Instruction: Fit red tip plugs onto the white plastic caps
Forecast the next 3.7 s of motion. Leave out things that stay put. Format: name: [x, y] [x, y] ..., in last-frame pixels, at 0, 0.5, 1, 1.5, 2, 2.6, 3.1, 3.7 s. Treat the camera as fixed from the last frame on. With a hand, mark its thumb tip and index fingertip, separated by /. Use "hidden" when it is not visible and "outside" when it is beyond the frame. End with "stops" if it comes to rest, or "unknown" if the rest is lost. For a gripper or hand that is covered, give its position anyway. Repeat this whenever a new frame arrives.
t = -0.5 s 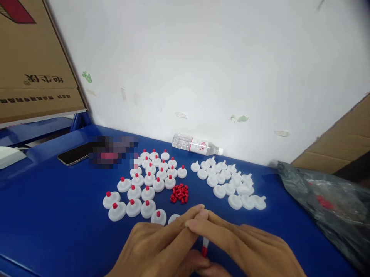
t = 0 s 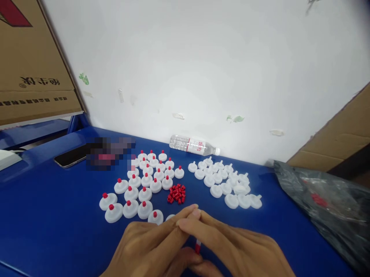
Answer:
white plastic nozzle cap: [201, 235] [201, 233] [197, 235] [206, 222] stops
red tip plug: [197, 240] [196, 231] [205, 223] [210, 218] stops
white plastic nozzle cap: [232, 201] [232, 201] [232, 201] [232, 201] [232, 201] [229, 203] [229, 204] [233, 216]

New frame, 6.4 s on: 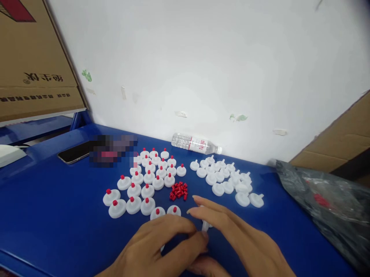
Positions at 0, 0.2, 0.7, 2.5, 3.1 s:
white plastic nozzle cap: hidden [208, 219] [209, 221] [213, 226] [213, 229]

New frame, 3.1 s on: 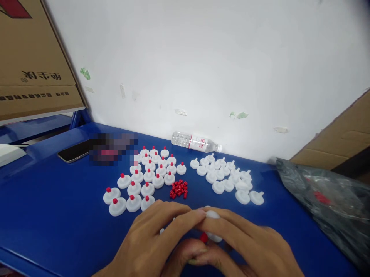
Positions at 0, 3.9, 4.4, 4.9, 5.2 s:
white plastic nozzle cap: [213, 226] [197, 246] [197, 239] [211, 218] [220, 208]
red tip plug: [203, 239] hidden hidden [204, 228] [216, 202]
left hand: [196, 241]/[201, 216] [187, 233]/[181, 253] [185, 232]/[183, 255] [174, 229]/[182, 246] [176, 183]/[175, 190]

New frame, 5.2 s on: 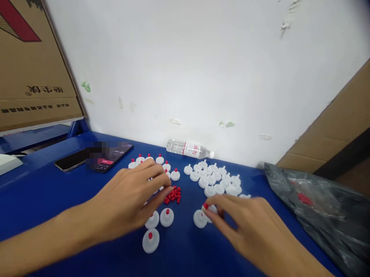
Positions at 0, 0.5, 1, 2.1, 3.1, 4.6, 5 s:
white plastic nozzle cap: [210, 212] [196, 200] stops
red tip plug: [206, 205] [198, 195] stops
white plastic nozzle cap: [210, 191] [210, 191] [210, 193] [213, 187] [203, 201] [191, 220] [188, 225]
left hand: [169, 188]/[168, 194] [174, 182]/[176, 185] [171, 188]/[174, 192] [166, 189]/[168, 192] [172, 186]/[185, 187] [177, 209]/[178, 212] [174, 211]/[168, 224]
right hand: [210, 206]/[207, 209] [216, 185]/[211, 185] [212, 191]/[213, 188] [212, 191]/[212, 182] [203, 206]/[197, 186] [189, 231]/[187, 204] [188, 233]/[183, 206]

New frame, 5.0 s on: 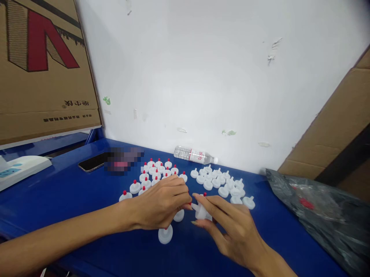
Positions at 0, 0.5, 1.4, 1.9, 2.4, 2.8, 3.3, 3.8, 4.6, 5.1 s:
white plastic nozzle cap: [201, 211] [201, 206] [221, 188] [214, 195] stops
red tip plug: [190, 205] [193, 200] [216, 185] [213, 190] stops
white plastic nozzle cap: [223, 192] [223, 192] [223, 192] [223, 192] [223, 192] [225, 192] [222, 184] [214, 187] [202, 199] [202, 201]
left hand: [188, 201]/[182, 213] [194, 199]/[190, 205] [186, 200]/[186, 200] [185, 199]/[186, 198] [185, 200]/[187, 199] [184, 200]/[186, 200] [184, 198]/[185, 201] [186, 193]/[185, 193] [190, 195]/[198, 193] [191, 191]/[193, 198]
right hand: [200, 219]/[196, 196] [200, 212]/[197, 194] [219, 186]/[217, 185] [216, 193]/[213, 192] [222, 185]/[218, 186] [224, 188]/[219, 188] [218, 186]/[220, 181] [213, 191]/[205, 177] [203, 205]/[198, 190] [203, 206]/[197, 198]

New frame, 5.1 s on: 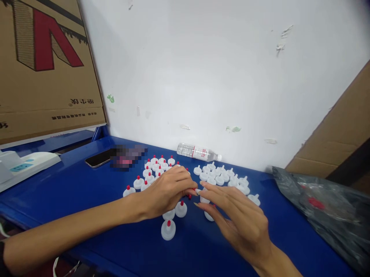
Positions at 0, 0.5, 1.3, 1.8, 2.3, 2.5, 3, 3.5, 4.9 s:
white plastic nozzle cap: [204, 197] [203, 195] [213, 182] [230, 187] [221, 207] stops
red tip plug: hidden [194, 193] [208, 179] [229, 181] [224, 201] stops
white plastic nozzle cap: hidden hidden hidden hidden hidden [240, 189] [241, 189] [243, 187] [204, 189]
left hand: [193, 187]/[195, 195] [196, 191]/[194, 200] [190, 182]/[196, 181] [187, 192]/[188, 196] [186, 196]/[186, 198] [186, 198]/[185, 199] [185, 197]/[185, 200] [188, 188]/[186, 190] [195, 188]/[193, 187]
right hand: [205, 202]/[200, 194] [208, 203]/[198, 198] [219, 188]/[210, 179] [231, 184]/[231, 184] [231, 185]/[230, 188] [242, 180]/[241, 181] [240, 187]/[240, 186] [236, 179]/[227, 175] [204, 197]/[200, 179]

